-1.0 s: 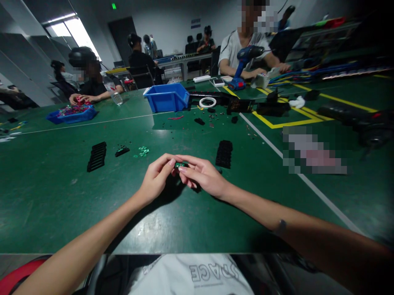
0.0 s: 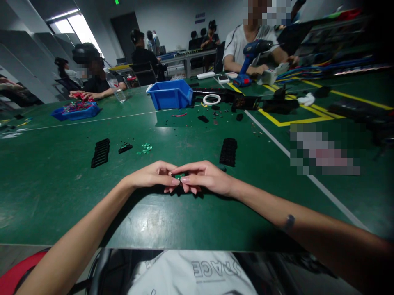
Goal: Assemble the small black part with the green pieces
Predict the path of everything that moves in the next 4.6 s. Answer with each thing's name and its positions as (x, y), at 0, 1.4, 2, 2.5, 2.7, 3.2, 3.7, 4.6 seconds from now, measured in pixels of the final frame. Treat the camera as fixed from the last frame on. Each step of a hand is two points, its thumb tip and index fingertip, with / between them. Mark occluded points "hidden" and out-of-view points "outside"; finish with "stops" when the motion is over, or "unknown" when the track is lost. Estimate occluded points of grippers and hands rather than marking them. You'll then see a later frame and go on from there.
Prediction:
left hand: (180, 183)/(187, 186) (176, 186)/(176, 189) (176, 185)/(175, 186) (177, 185)/(174, 187) (177, 184)/(173, 186) (177, 182)/(174, 183) (178, 178)/(175, 181) (179, 171)/(179, 176)
right hand: (182, 180)/(170, 173) (180, 181)/(170, 179) (179, 180)/(168, 178) (181, 181)/(170, 179) (181, 180)/(170, 177) (181, 179)/(170, 176) (180, 178)/(169, 174) (181, 172)/(172, 165)

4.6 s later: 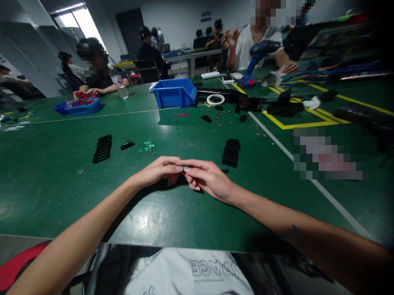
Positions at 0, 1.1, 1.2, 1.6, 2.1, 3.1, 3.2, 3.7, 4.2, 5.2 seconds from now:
small black part with green pieces: (183, 170) (184, 170) (184, 169) (185, 168) (185, 168) (184, 169) (184, 169) (184, 167) (185, 165) (188, 161)
left hand: (182, 170)/(182, 174) (183, 170)/(180, 174) (183, 169)/(181, 174) (184, 168)/(182, 172) (183, 169)/(181, 172) (182, 172)/(181, 174) (181, 172)/(180, 174) (182, 171)/(189, 171) (183, 165)/(186, 171) (184, 156)/(185, 170)
right hand: (185, 171)/(175, 163) (186, 171)/(176, 164) (186, 170)/(176, 164) (186, 170)/(177, 164) (187, 174)/(176, 163) (187, 172)/(176, 164) (187, 172)/(176, 165) (188, 166)/(176, 163) (189, 162)/(178, 163) (192, 157)/(181, 157)

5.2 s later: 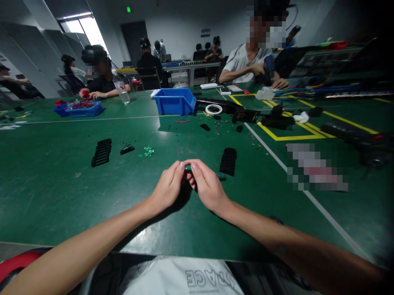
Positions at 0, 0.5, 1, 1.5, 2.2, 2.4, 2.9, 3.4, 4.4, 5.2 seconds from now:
right hand: (192, 165)/(182, 164) (190, 165)/(180, 165) (188, 168)/(180, 164) (188, 169)/(180, 166) (190, 169)/(180, 167) (189, 168)/(179, 165) (190, 166)/(180, 165) (188, 167)/(178, 165) (188, 164)/(179, 163) (186, 171)/(179, 166)

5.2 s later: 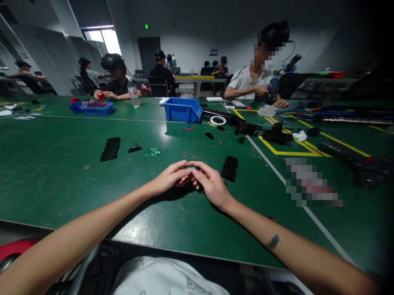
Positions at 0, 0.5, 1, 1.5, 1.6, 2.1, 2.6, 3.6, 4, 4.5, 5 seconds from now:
left hand: (193, 169)/(192, 173) (192, 171)/(190, 173) (190, 176)/(191, 179) (191, 178)/(191, 179) (191, 178)/(191, 179) (196, 174)/(193, 173) (192, 171)/(185, 173) (188, 174)/(184, 176) stops
right hand: (193, 170)/(186, 166) (192, 170)/(186, 166) (192, 174)/(183, 168) (192, 177)/(182, 170) (192, 177)/(181, 170) (193, 174)/(183, 165) (194, 168)/(194, 157) (192, 171)/(193, 171) (192, 169)/(194, 168) stops

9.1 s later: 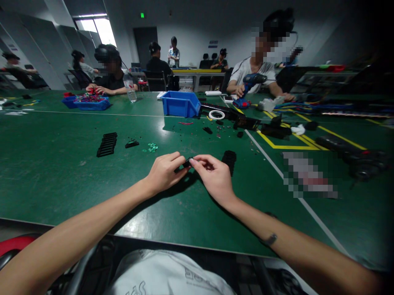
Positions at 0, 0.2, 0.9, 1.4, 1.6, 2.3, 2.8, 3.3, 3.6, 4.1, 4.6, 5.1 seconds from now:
left hand: (189, 167)/(183, 170) (189, 169)/(182, 171) (192, 168)/(183, 170) (192, 166)/(191, 165) (191, 168)/(191, 164) (190, 167)/(194, 163) stops
right hand: (192, 161)/(193, 162) (192, 161)/(194, 161) (197, 156)/(193, 163) (193, 163)/(189, 172) (192, 164)/(190, 171) (191, 166)/(190, 174) (189, 170)/(189, 178) (190, 171)/(188, 177) (190, 171)/(190, 176) (189, 170)/(188, 175) stops

